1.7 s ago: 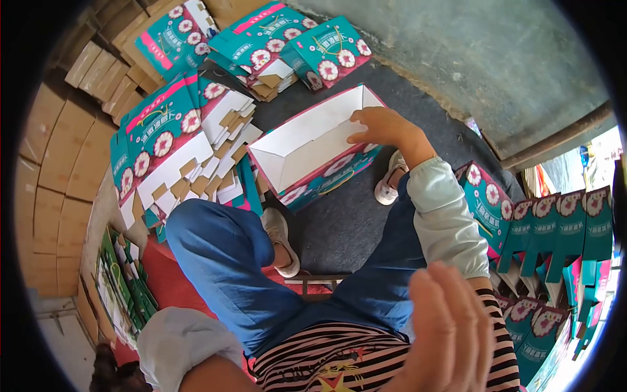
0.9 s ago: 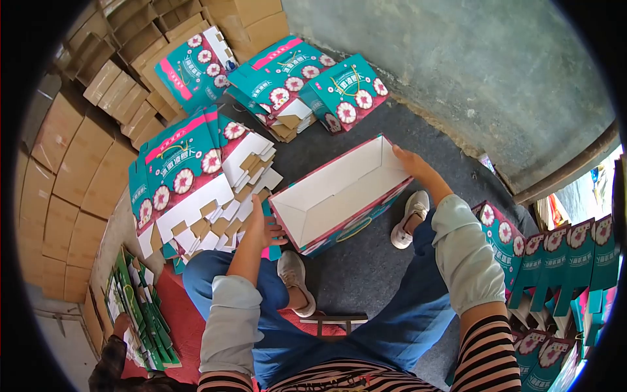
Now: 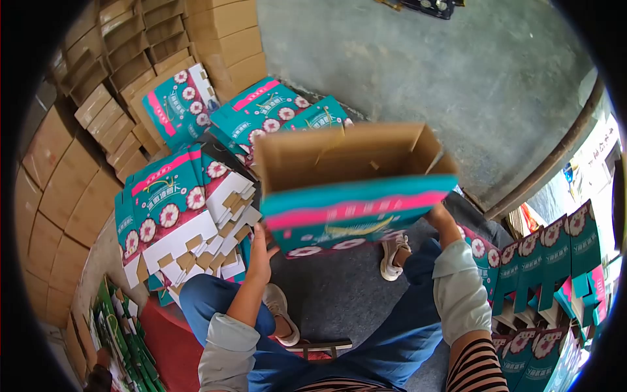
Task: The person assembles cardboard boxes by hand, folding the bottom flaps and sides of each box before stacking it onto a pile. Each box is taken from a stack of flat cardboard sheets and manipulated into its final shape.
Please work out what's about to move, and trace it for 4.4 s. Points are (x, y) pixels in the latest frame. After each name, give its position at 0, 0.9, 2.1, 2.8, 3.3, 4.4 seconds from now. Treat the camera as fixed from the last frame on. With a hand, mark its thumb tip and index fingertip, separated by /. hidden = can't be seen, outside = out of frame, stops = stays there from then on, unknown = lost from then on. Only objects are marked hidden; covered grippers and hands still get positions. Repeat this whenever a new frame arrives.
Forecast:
teal and pink cardboard gift box: (353, 191) (333, 248) (339, 246) (340, 247) (341, 249) (337, 253)
left hand: (262, 224)/(268, 220) (281, 234)/(270, 224) (315, 255)/(302, 252) (306, 261)/(294, 256) (290, 266)/(283, 261) (294, 262)/(287, 257)
right hand: (419, 185)/(408, 186) (369, 230)/(372, 212) (364, 236)/(359, 216) (378, 205)/(383, 200) (371, 213)/(379, 203) (374, 243)/(369, 221)

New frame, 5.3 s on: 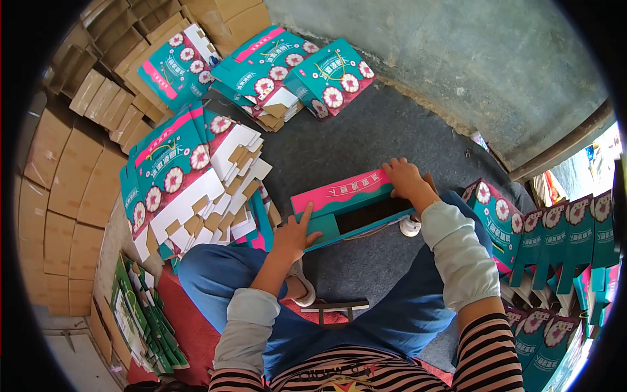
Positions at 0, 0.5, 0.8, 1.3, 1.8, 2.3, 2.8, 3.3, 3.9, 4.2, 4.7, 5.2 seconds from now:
teal and pink cardboard gift box: (355, 208) (357, 206) (356, 206) (356, 205) (354, 206) (414, 137) (512, 219) (504, 221) stops
left hand: (320, 235)/(309, 203) (320, 234)/(308, 202) (320, 234)/(308, 203) (318, 233)/(308, 203) (307, 219)/(293, 215) (369, 165)/(353, 144) (486, 225)/(483, 215) (478, 249)/(476, 229) (435, 284)/(451, 244) (274, 289)/(245, 261) (206, 266)/(197, 259) (165, 246)/(154, 231)
right hand: (394, 195)/(387, 169) (408, 177)/(416, 170) (397, 200)/(404, 194) (402, 215)/(407, 201) (394, 193)/(408, 174) (473, 153)/(488, 137) (518, 271)/(529, 269) (512, 277)/(522, 276) (438, 297)/(437, 291) (446, 254)/(450, 233) (374, 240)/(369, 224) (368, 241)/(364, 225)

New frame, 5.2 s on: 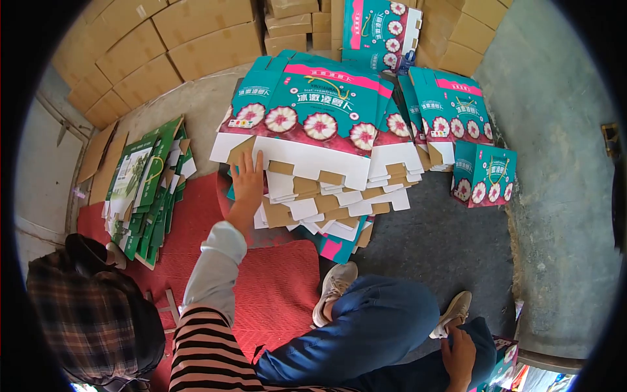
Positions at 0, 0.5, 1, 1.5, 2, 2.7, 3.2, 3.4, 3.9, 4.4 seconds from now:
teal and pink cardboard gift box: (302, 118) (302, 120) (346, 140) (477, 172) (515, 233) (458, 275) (457, 279) (451, 279) (461, 292) (469, 287)
left hand: (255, 175)/(258, 151) (263, 157)/(266, 144) (349, 176)/(352, 169) (524, 182)/(521, 176) (536, 246)/(526, 242) (459, 298)/(492, 272) (456, 297)/(477, 273) (456, 296)/(473, 273) (449, 306)/(464, 279) (444, 341)/(455, 317)
right hand: (444, 342)/(452, 330) (441, 339)/(448, 326) (465, 294)/(470, 275) (518, 229)/(502, 210) (555, 280)/(545, 274) (510, 285)/(500, 289) (512, 286)/(518, 280) (466, 341)/(481, 330) (444, 364)/(451, 352) (448, 339)/(467, 323)

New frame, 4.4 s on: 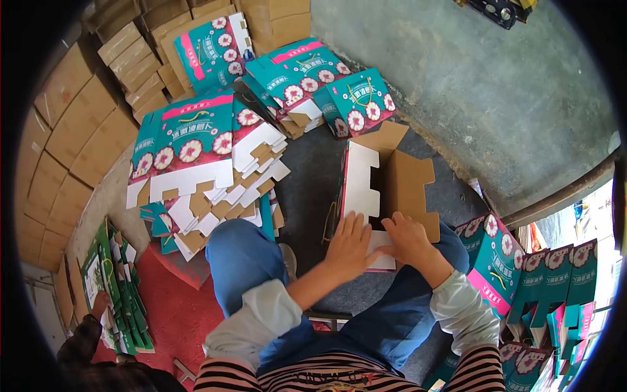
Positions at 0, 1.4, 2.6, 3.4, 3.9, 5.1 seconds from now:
teal and pink cardboard gift box: (380, 196) (366, 205) (360, 199) (368, 217) (374, 168) (369, 219)
left hand: (375, 252)/(368, 226) (350, 253)/(345, 231) (351, 239)/(343, 219) (299, 210)/(315, 220) (290, 194)/(304, 192) (324, 210)/(315, 208)
right hand: (380, 248)/(387, 224) (418, 190)/(414, 186) (384, 218)/(380, 196) (422, 170)/(413, 188) (448, 165)/(433, 173) (408, 191)/(419, 194)

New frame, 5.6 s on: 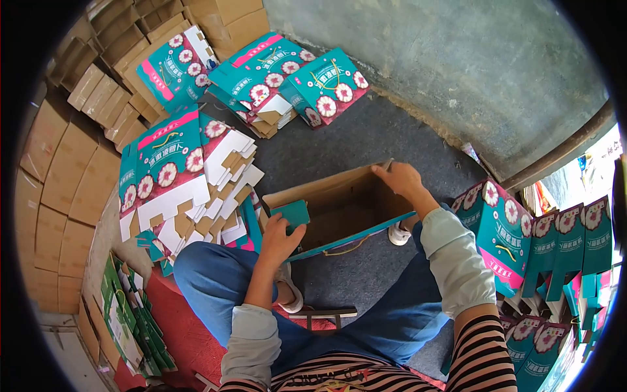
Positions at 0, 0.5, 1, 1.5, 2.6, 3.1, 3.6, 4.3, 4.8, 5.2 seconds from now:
teal and pink cardboard gift box: (341, 212) (336, 214) (334, 215) (334, 220) (337, 228) (335, 223) (338, 222) (342, 227) (341, 222) (334, 221)
left hand: (303, 227)/(289, 225) (297, 226)/(288, 226) (301, 228)/(291, 227) (304, 235)/(295, 231) (306, 239)/(295, 235) (306, 237)/(295, 234) (298, 231)/(295, 226) (271, 243)/(276, 239) (271, 240)/(277, 237) (271, 238)/(276, 236)
right hand: (374, 171)/(391, 175) (388, 195)/(382, 191) (362, 204)/(367, 203) (351, 193)/(353, 197) (377, 232)/(378, 231) (355, 210)/(361, 207) (371, 192)/(373, 183) (374, 210)/(369, 188) (376, 206)/(376, 191) (371, 204)/(366, 186)

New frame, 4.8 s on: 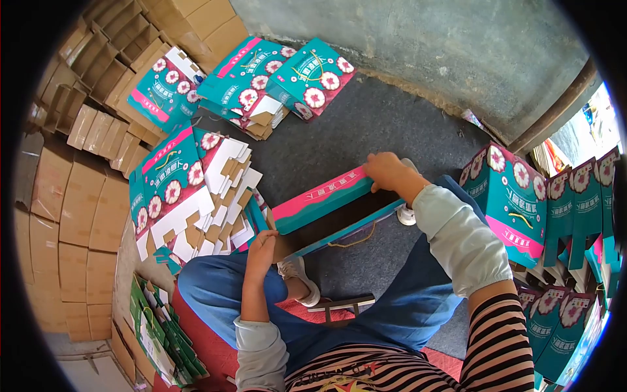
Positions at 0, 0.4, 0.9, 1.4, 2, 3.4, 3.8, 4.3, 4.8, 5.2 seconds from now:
teal and pink cardboard gift box: (338, 211) (330, 211) (330, 212) (332, 209) (325, 211) (508, 145) (529, 191) (527, 188) (517, 200) (517, 200)
left hand: (272, 237)/(277, 234) (271, 236)/(277, 233) (303, 233)/(296, 225) (302, 235)/(294, 226) (277, 217)/(289, 225) (466, 190)/(452, 144) (493, 222)/(497, 194) (499, 224)/(503, 193) (471, 268)/(475, 248) (250, 305)/(240, 288)
right hand: (373, 189)/(371, 173) (368, 188)/(360, 170) (364, 186)/(359, 172) (374, 177)/(379, 181) (381, 196)/(381, 189) (557, 214)/(567, 197) (542, 261)/(549, 256) (546, 257)/(548, 256) (451, 289)/(455, 276) (418, 211)/(415, 186)

